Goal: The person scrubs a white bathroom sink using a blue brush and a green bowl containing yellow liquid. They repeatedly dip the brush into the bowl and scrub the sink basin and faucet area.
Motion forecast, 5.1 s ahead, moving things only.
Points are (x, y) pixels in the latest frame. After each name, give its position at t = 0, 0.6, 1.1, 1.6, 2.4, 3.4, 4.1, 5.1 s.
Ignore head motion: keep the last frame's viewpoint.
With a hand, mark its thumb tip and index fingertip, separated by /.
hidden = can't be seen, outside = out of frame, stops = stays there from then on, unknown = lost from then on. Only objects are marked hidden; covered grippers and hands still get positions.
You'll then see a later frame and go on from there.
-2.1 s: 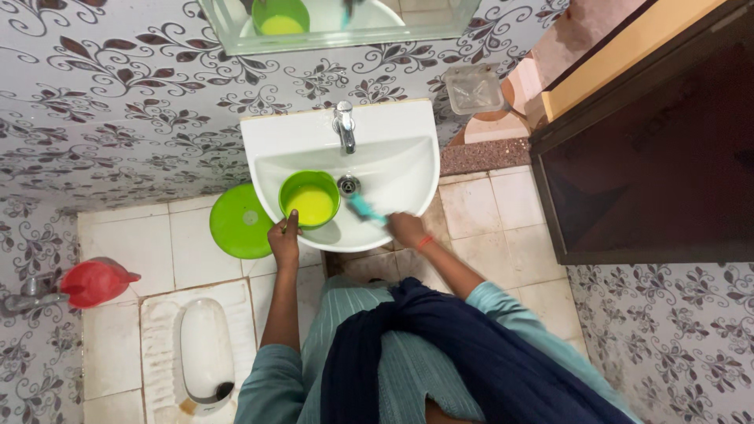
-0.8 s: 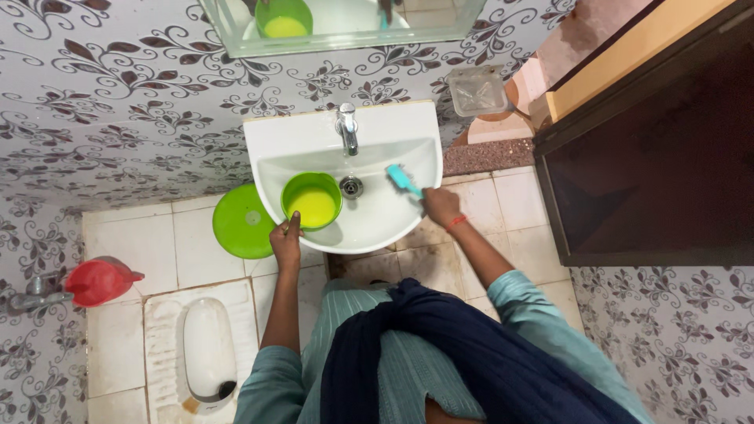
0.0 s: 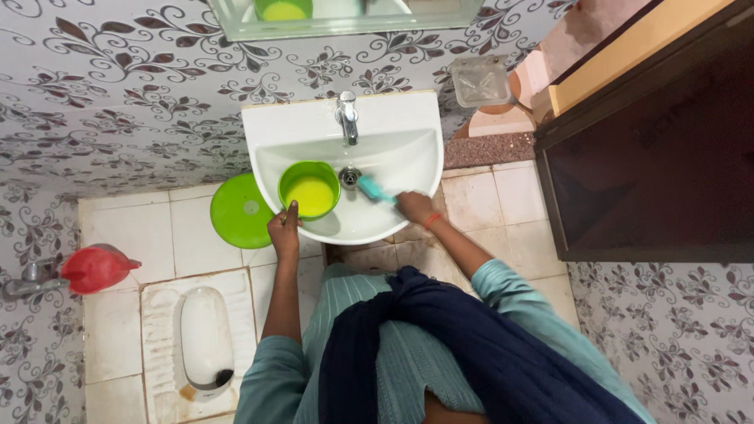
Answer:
green plastic bowl with handle: (309, 190) (308, 190) (308, 191) (308, 193) (308, 192) (309, 189) (310, 189) (323, 198)
blue long-handled scrub brush: (381, 194) (396, 185) (388, 205) (367, 225) (356, 234) (424, 199) (446, 195) (385, 239)
left hand: (294, 203)/(300, 221) (293, 204)/(299, 218) (292, 204)/(297, 223) (293, 205)/(299, 224) (292, 205)/(298, 225) (293, 201)/(298, 222) (293, 202)/(298, 224) (310, 216)/(317, 236)
right hand: (395, 207)/(398, 205) (410, 202)/(413, 202) (397, 216)/(402, 214) (386, 243)/(389, 236) (385, 252)/(382, 238) (440, 222)/(441, 210) (460, 230)/(464, 213) (408, 273)/(407, 251)

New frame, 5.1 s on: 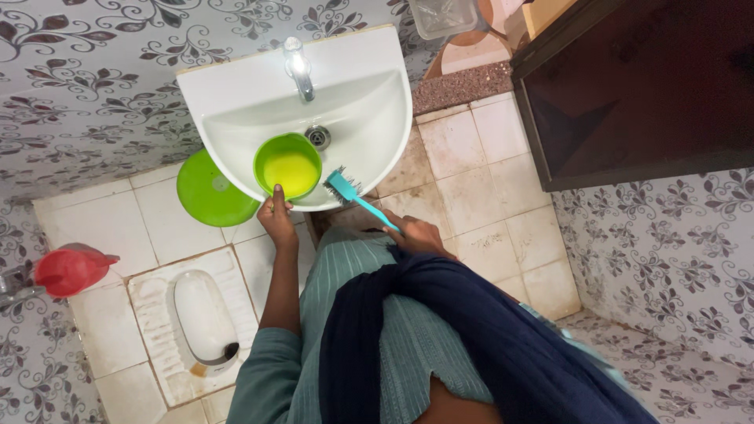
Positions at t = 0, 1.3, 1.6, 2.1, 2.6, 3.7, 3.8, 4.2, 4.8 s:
blue long-handled scrub brush: (360, 201) (353, 184) (405, 141) (344, 112) (364, 84) (353, 116) (348, 108) (317, 73) (329, 75)
right hand: (388, 233)/(385, 211) (374, 214)/(376, 193) (416, 177)/(424, 156) (358, 150)/(362, 130) (371, 119)/(378, 102) (369, 152)/(373, 131) (366, 148)/(370, 124) (339, 111)/(339, 88) (347, 109)/(350, 90)

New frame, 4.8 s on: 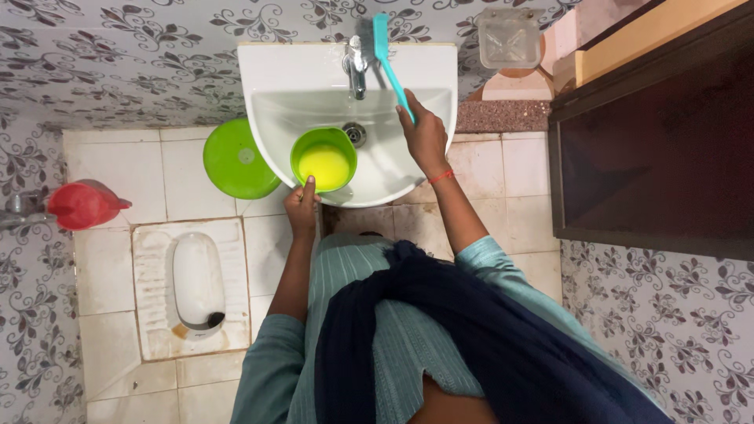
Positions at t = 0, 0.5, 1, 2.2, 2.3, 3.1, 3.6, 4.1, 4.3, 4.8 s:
blue long-handled scrub brush: (390, 71) (381, 89) (377, 118) (404, 131) (398, 131) (386, 134) (378, 138) stops
right hand: (399, 108)/(406, 90) (391, 127)/(399, 110) (390, 154)/(393, 140) (413, 164)/(420, 149) (406, 158)/(407, 146) (407, 152)/(388, 149) (397, 155)/(377, 150) (396, 159)/(376, 153) stops

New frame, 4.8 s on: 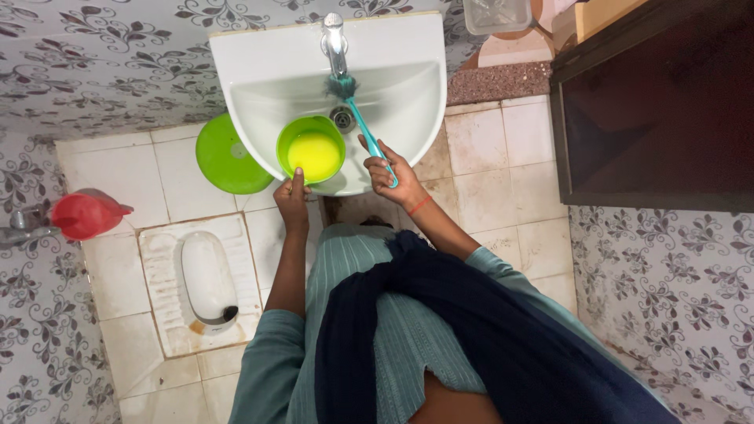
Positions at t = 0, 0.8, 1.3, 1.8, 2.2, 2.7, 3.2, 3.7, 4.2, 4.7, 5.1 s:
blue long-handled scrub brush: (360, 122) (377, 131) (366, 129) (355, 124) (372, 124) (389, 123) (366, 98) (367, 76) (408, 73) (442, 62) (379, 71)
right hand: (382, 143)/(361, 138) (399, 153)/(378, 148) (388, 151)/(366, 145) (377, 143)/(355, 140) (393, 143)/(371, 139) (412, 148)/(391, 144) (378, 130)/(382, 115) (376, 116)/(384, 95) (411, 114)/(421, 95) (441, 99)/(451, 83) (391, 113)/(399, 91)

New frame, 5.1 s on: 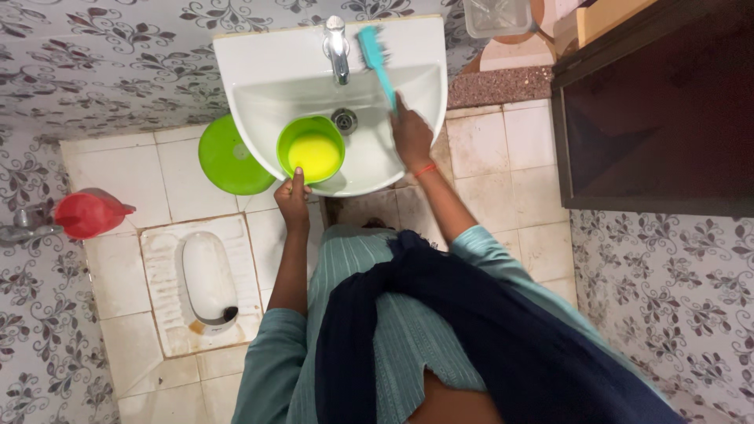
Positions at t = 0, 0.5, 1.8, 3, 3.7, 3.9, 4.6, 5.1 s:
blue long-handled scrub brush: (381, 72) (360, 74) (337, 87) (335, 91) (327, 74) (300, 59) (305, 63) (320, 56)
right hand: (392, 114)/(400, 91) (372, 120)/(379, 97) (355, 132)/(358, 107) (356, 134)/(358, 109) (346, 119)/(348, 94) (323, 100)/(323, 76) (327, 101)/(327, 78) (341, 100)/(342, 74)

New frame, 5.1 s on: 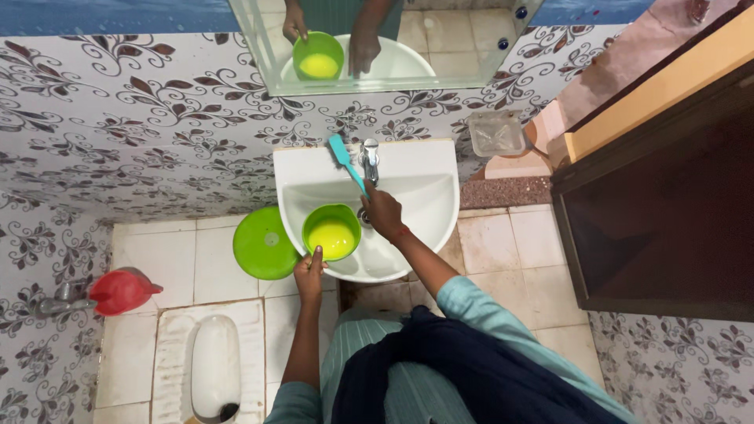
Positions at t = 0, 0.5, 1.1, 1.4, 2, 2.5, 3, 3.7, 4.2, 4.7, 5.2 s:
blue long-handled scrub brush: (349, 166) (361, 181) (363, 184) (330, 171) (344, 166) (362, 171) (355, 178) (366, 173) (349, 165) (359, 172) (342, 174)
right hand: (363, 199)/(365, 180) (376, 215)/(378, 196) (378, 216)/(381, 198) (348, 204)/(349, 185) (357, 196)/(359, 179) (376, 204)/(378, 185) (367, 212)/(371, 192) (376, 208)/(381, 188) (365, 199)/(367, 180) (373, 206)/(375, 184) (359, 208)/(360, 189)

